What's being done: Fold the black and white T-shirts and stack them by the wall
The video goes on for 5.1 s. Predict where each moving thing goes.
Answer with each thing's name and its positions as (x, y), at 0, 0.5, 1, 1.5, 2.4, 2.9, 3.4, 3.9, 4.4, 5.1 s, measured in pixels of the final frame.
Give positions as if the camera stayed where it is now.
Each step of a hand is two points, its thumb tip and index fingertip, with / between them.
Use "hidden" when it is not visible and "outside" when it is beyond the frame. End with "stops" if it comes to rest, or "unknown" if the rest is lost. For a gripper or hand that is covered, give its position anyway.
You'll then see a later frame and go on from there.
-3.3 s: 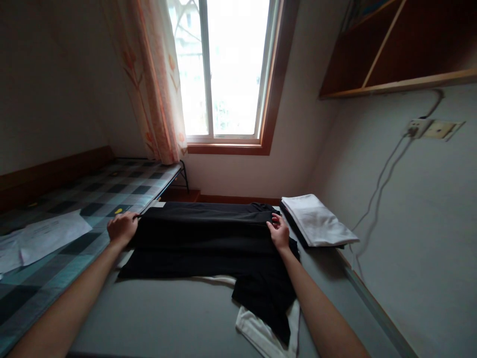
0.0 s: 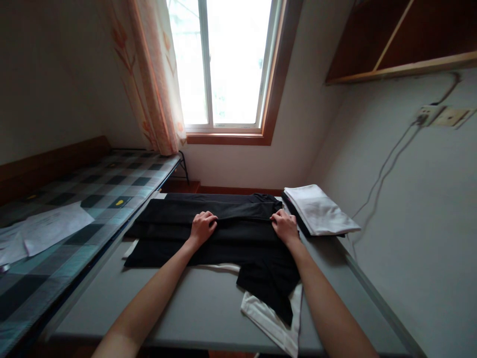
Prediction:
left hand: (215, 221)/(218, 220) (216, 224)/(219, 223) (215, 224)/(219, 223) (215, 224)/(219, 223) (215, 224)/(219, 224) (204, 222)/(213, 215) (150, 221)/(159, 208) (152, 221)/(160, 208) (171, 222)/(172, 212) (165, 224)/(168, 216)
right hand: (274, 221)/(271, 221) (266, 219)/(264, 217) (269, 222)/(267, 222) (269, 220)/(267, 221) (257, 212)/(261, 205) (253, 222)/(255, 212) (255, 223)/(257, 213) (256, 223)/(257, 214) (259, 221)/(258, 215) (274, 218)/(275, 222)

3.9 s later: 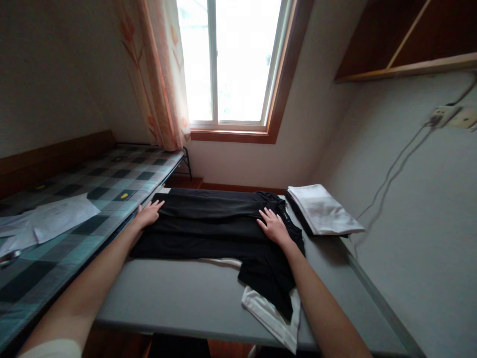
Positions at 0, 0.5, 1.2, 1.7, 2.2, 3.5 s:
left hand: (156, 214)/(163, 202) (174, 217)/(175, 207) (169, 218)/(171, 210) (170, 217)/(172, 213) (228, 218)/(228, 214) (212, 217)/(220, 216)
right hand: (258, 221)/(259, 211) (262, 218)/(260, 213) (277, 216)/(277, 220) (275, 209)/(277, 213) (274, 218)/(271, 213) (279, 218)/(277, 220)

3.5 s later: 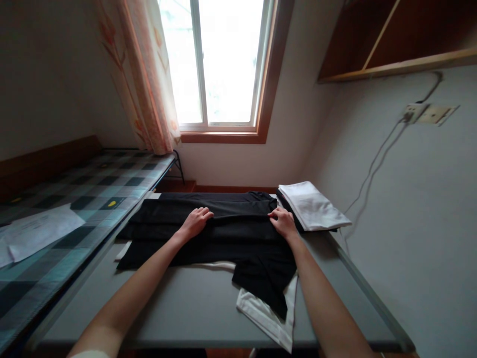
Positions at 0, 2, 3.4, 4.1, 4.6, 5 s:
black T-shirt: (206, 218) (202, 218) (209, 216) (220, 218) stops
left hand: (204, 220)/(213, 218) (118, 245)/(139, 227) (151, 207)/(155, 203) (198, 227)/(203, 224) (207, 231)/(206, 228) (210, 216)/(203, 217)
right hand: (271, 217)/(269, 219) (256, 217)/(253, 217) stops

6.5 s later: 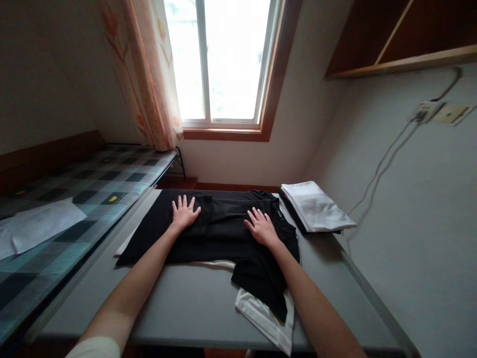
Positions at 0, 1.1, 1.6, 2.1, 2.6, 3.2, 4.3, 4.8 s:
black T-shirt: (223, 216) hidden (222, 217) (222, 217) (221, 217) (221, 217) (209, 217) (206, 216)
left hand: (199, 208)/(193, 198) (216, 221)/(217, 210) unknown

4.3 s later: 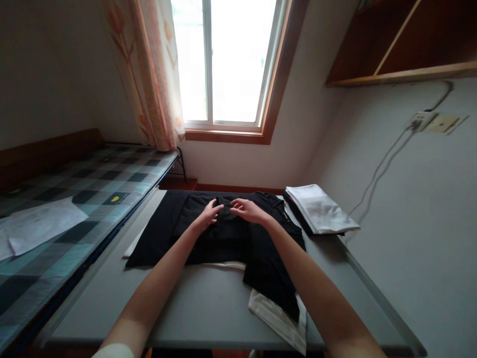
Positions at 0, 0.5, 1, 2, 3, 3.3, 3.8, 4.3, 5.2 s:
black T-shirt: (218, 219) (214, 217) (213, 218) (211, 218) (210, 218) (210, 218) (211, 218) (210, 218) (253, 221)
left hand: (223, 201)/(219, 199) (218, 216)/(224, 206) (218, 219)/(222, 206) (224, 212)/(221, 206) (223, 213)/(224, 207) (226, 217)/(226, 208) (233, 217)/(229, 206) (225, 210)/(221, 202) (231, 218)/(231, 211)
right hand: (230, 210)/(229, 206) (227, 224)/(227, 213) (228, 224)/(231, 212) (230, 222)/(235, 211) (228, 225)/(229, 215) (242, 217)/(245, 212) (241, 216)/(245, 215) (240, 210)/(241, 211) (277, 209)/(280, 202)

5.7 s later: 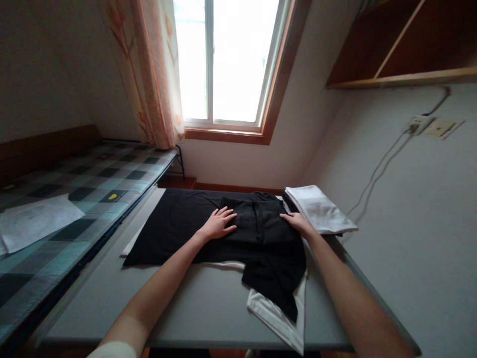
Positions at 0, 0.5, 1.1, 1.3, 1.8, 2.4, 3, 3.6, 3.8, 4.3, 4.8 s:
black T-shirt: (256, 222) (239, 216) (233, 216) (234, 216) (233, 217) (233, 217) (234, 216) (225, 188) (234, 213) (237, 218) (242, 218)
left hand: (236, 227)/(238, 215) (220, 199)/(228, 199) (228, 208)/(224, 215) (228, 208)/(224, 213) (221, 209)/(221, 201) (221, 209)/(215, 207) (228, 211)/(222, 212) (224, 203)/(230, 198) (237, 222)/(243, 221) (237, 239)/(245, 232) (242, 232)/(246, 230)
right hand: (279, 215)/(281, 218) (246, 197)/(244, 193) (237, 218)/(242, 208) (236, 220)/(239, 208) (232, 227)/(234, 214) (239, 220)/(239, 212) (249, 219)/(251, 213) (251, 210)/(247, 210) (261, 206)/(249, 211) (256, 218)/(256, 219) (258, 215)/(256, 210)

